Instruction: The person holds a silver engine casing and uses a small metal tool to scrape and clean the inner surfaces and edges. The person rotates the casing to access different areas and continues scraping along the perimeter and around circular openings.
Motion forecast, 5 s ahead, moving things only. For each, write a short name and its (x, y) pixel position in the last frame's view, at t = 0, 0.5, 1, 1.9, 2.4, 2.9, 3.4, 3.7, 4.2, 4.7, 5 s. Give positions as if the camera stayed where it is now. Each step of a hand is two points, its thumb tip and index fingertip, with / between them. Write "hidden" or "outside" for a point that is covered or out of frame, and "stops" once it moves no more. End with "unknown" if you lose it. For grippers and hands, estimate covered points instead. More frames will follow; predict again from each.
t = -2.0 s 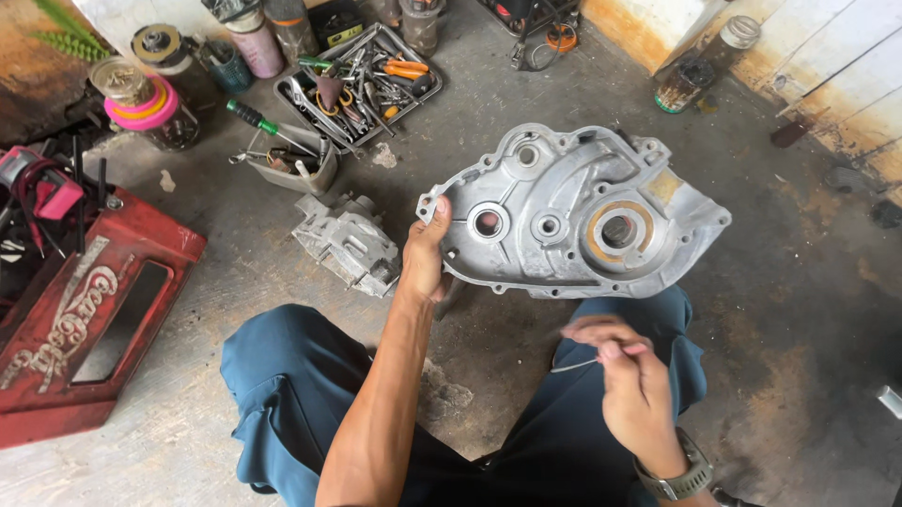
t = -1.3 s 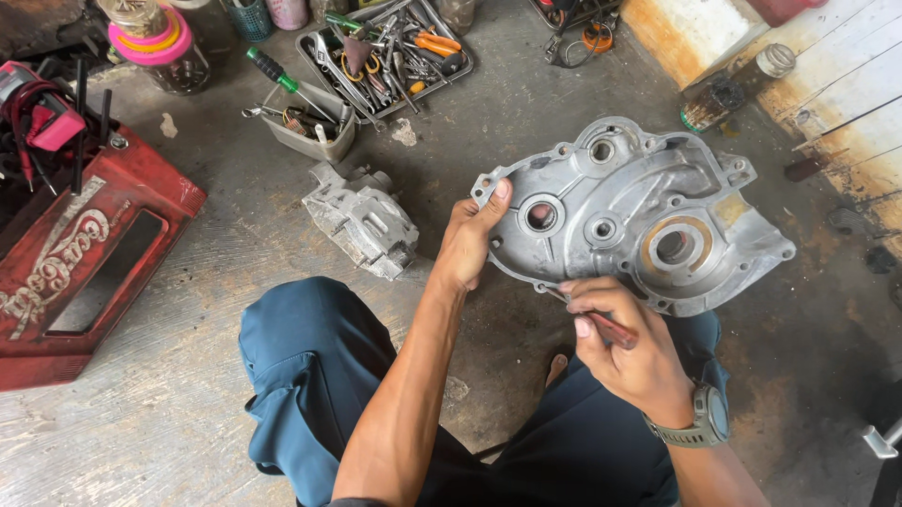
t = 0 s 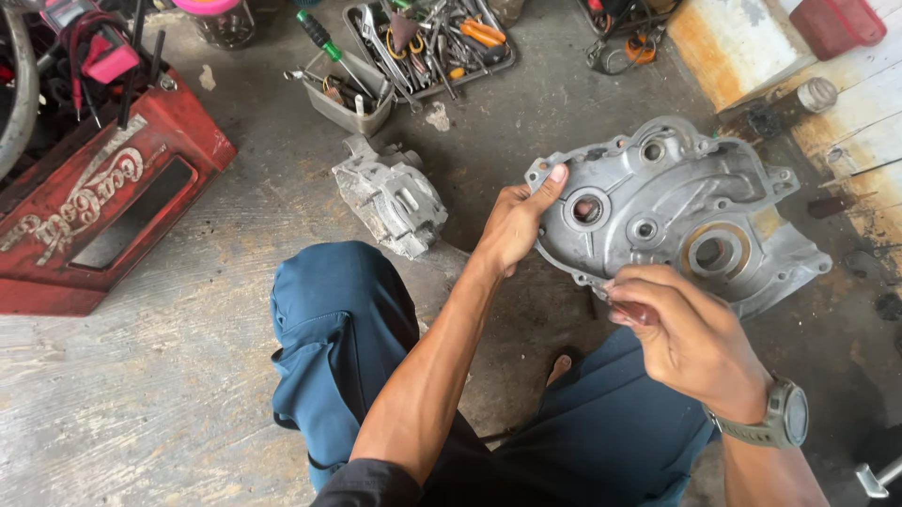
small red-handled metal scraper: (626, 307) (667, 307) (622, 292) (610, 292) (619, 286) (622, 300) (621, 297) (614, 306) (632, 298) (614, 280) (609, 276)
left hand: (564, 168)/(565, 213) (561, 167)/(573, 208) (561, 167)/(567, 210) (564, 164)/(570, 206) (562, 165)/(557, 215) (566, 165)/(568, 213) (561, 162)/(545, 217) (562, 163)/(564, 215) (569, 164)/(559, 219) (569, 163)/(553, 218) (571, 165)/(548, 218)
right hand: (622, 309)/(616, 294) (656, 316)/(662, 293) (626, 309)/(616, 270) (607, 298)/(600, 282) (602, 292)/(613, 273) (603, 307)/(609, 289) (605, 306)/(608, 286) (593, 313)/(599, 297) (614, 307)/(620, 291) (596, 291)/(607, 270) (591, 288)/(603, 272)

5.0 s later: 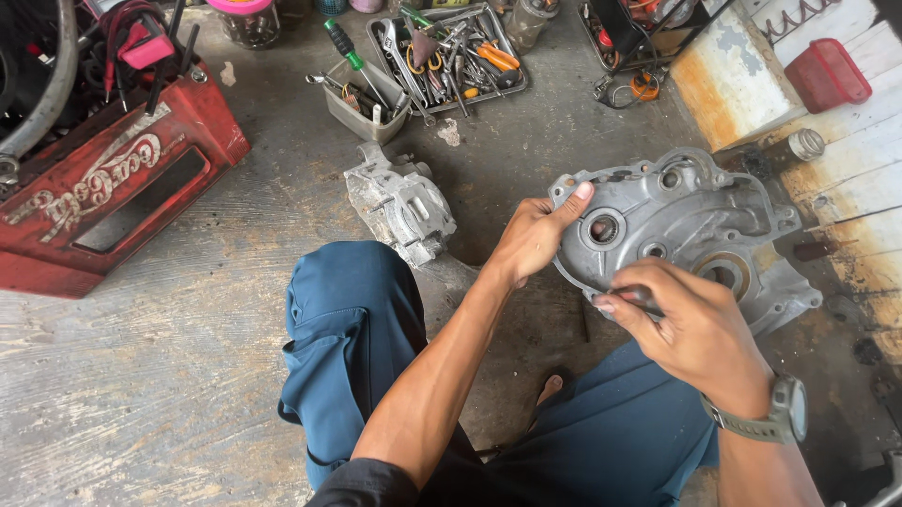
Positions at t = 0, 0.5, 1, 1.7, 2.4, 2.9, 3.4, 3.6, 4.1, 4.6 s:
small red-handled metal scraper: (622, 294) (623, 296) (631, 302) (639, 333) (650, 330) (636, 343) (640, 344) (640, 334) (647, 334) (636, 322)
left hand: (590, 187)/(563, 236) (591, 184)/(560, 234) (589, 183)/(572, 236) (591, 184)/(582, 236) (585, 183)/(584, 229) stops
right hand: (604, 305)/(616, 290) (604, 308)/(615, 293) (611, 313)/(619, 303) (640, 330)/(623, 327) (640, 332)/(652, 315) (629, 342)/(627, 331) (634, 342)/(634, 331) (633, 339)/(634, 323) (639, 340)/(642, 322) (635, 331)/(633, 306)

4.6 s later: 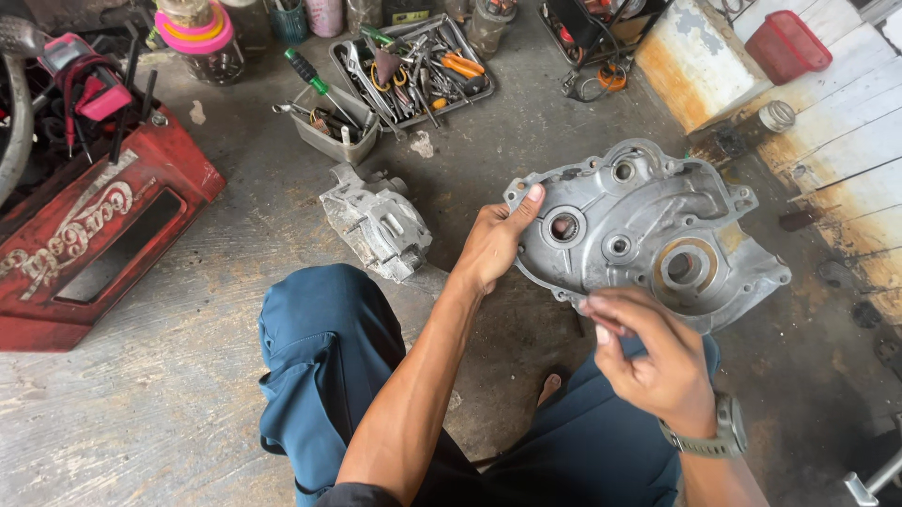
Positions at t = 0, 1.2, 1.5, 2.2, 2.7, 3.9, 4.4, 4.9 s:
left hand: (540, 187)/(548, 230) (543, 190)/(531, 237) (547, 191)/(539, 238) (545, 192)/(552, 235) (547, 187)/(528, 235) (543, 184)/(555, 229) (542, 184)/(552, 229) (541, 185)/(546, 232)
right hand: (600, 327)/(595, 302) (601, 323)/(590, 294) (589, 322)/(574, 290) (598, 327)/(590, 303) (588, 324)/(574, 302) (599, 322)/(606, 304) (605, 331)/(617, 306) (608, 323)/(617, 296)

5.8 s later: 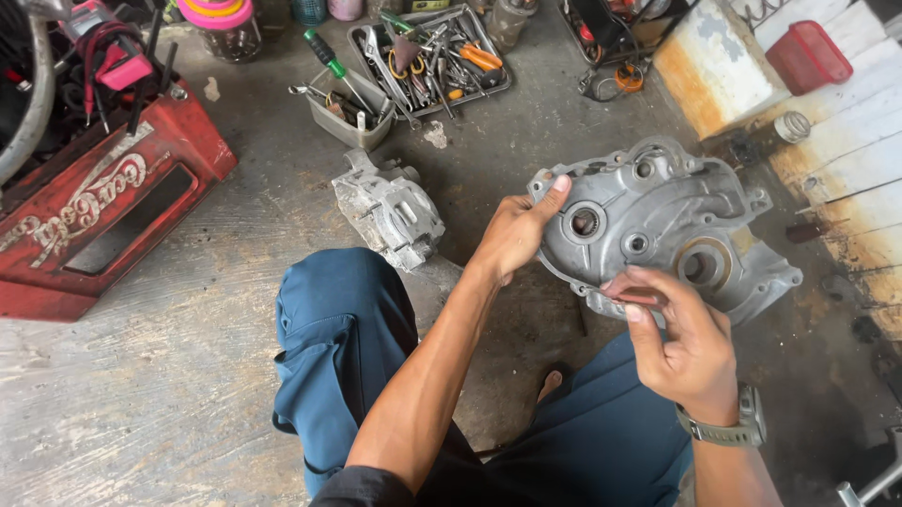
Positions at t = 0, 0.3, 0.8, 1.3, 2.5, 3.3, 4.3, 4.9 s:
silver engine casing half: (662, 234) (663, 237) (662, 237) (664, 236) (651, 236) (650, 240) (651, 237) (680, 225)
small red-handled metal scraper: (629, 296) (630, 304) (627, 307) (620, 304) (703, 358) (667, 357) (667, 356) (774, 199)
left hand: (569, 176)/(566, 231) (569, 181)/(577, 228) (569, 180)/(577, 227) (569, 179)/(577, 226) (558, 193)/(566, 218) (557, 201)/(567, 220) (552, 203)/(559, 217) (582, 148)/(546, 179)
right hand: (632, 308)/(631, 273) (628, 318)/(634, 277) (617, 314)/(620, 289) (604, 313)/(613, 294) (691, 363)/(727, 357) (640, 345)/(686, 356) (642, 347)/(680, 351) (734, 212)/(777, 192)

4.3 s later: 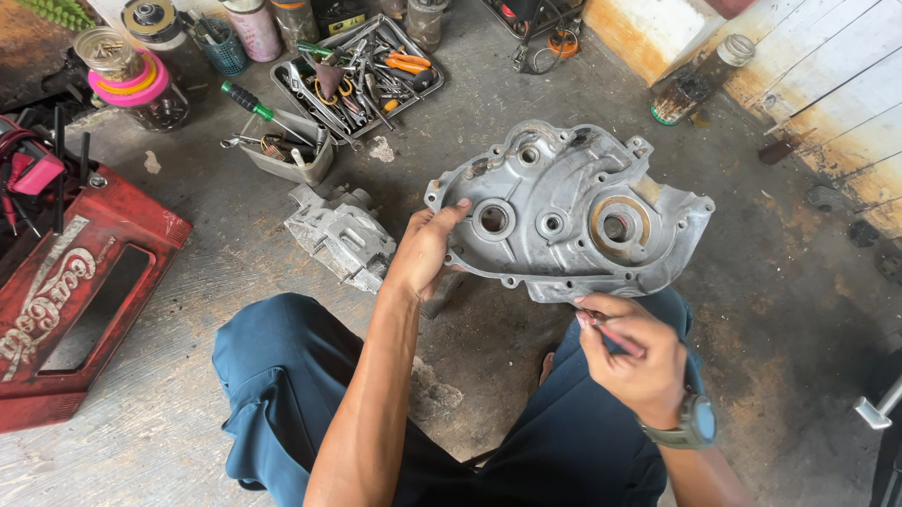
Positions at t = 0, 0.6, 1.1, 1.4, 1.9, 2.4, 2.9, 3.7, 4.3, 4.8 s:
silver engine casing half: (571, 211) (579, 198) (573, 212) (575, 206) (566, 198) (580, 189) (582, 192) (571, 191) stops
small red-handled metal scraper: (606, 330) (660, 150) (643, 150) (639, 145) (684, 165) (602, 278) (570, 290) (577, 278) (539, 251) (571, 205)
left hand: (466, 202)/(479, 213) (465, 146)/(440, 184) (477, 125)/(465, 120) (504, 192)/(465, 169) (492, 205)/(478, 157) (509, 209)/(460, 167) (513, 213)/(463, 169) (504, 220)/(480, 173) (503, 215)/(481, 170) (501, 212)/(482, 161)
right hand: (583, 325)/(615, 322) (627, 172)/(660, 143) (618, 168)/(652, 134) (612, 160)/(652, 129) (660, 156)/(708, 143) (583, 281)/(609, 262) (552, 294)/(567, 276) (545, 275)/(561, 267) (522, 256)/(521, 251) (542, 226)/(544, 222)

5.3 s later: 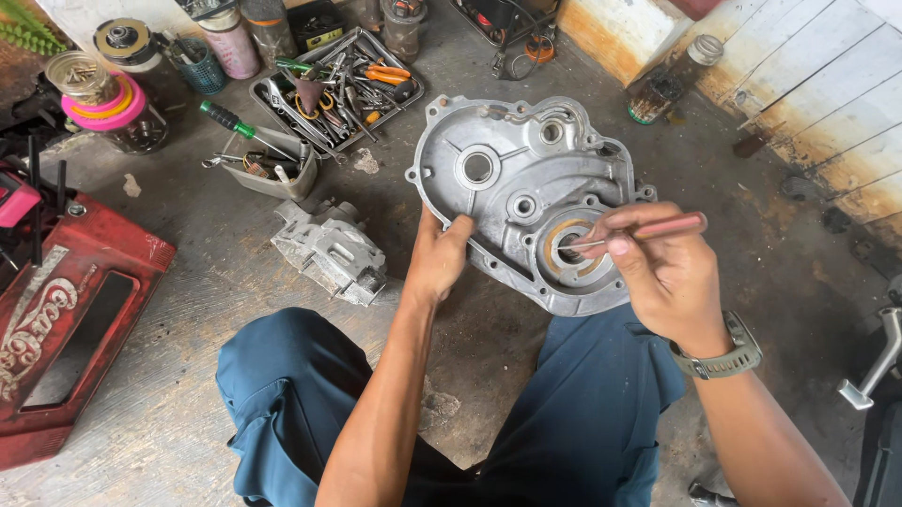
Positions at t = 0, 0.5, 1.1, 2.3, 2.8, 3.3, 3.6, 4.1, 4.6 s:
silver engine casing half: (537, 206) (525, 205) (505, 205) (509, 190) (578, 165) (607, 207) (622, 214) (621, 215) (611, 215)
small red-handled metal scraper: (637, 234) (711, 251) (712, 283) (621, 182) (676, 207) (665, 334) (587, 346) (552, 350) (577, 333)
left hand: (472, 223)/(460, 186) (461, 218)/(455, 190) (443, 221)/(435, 208) (481, 103)/(418, 55) (473, 199)/(468, 178) (503, 212)/(506, 199) (519, 215)/(520, 205) stops
right hand: (619, 234)/(610, 226) (691, 253)/(698, 239) (697, 279)/(697, 275) (580, 177)/(593, 175) (646, 181)/(655, 202) (652, 325)/(626, 311) (585, 346)/(579, 332) (531, 359)/(530, 337) (561, 342)/(567, 324)

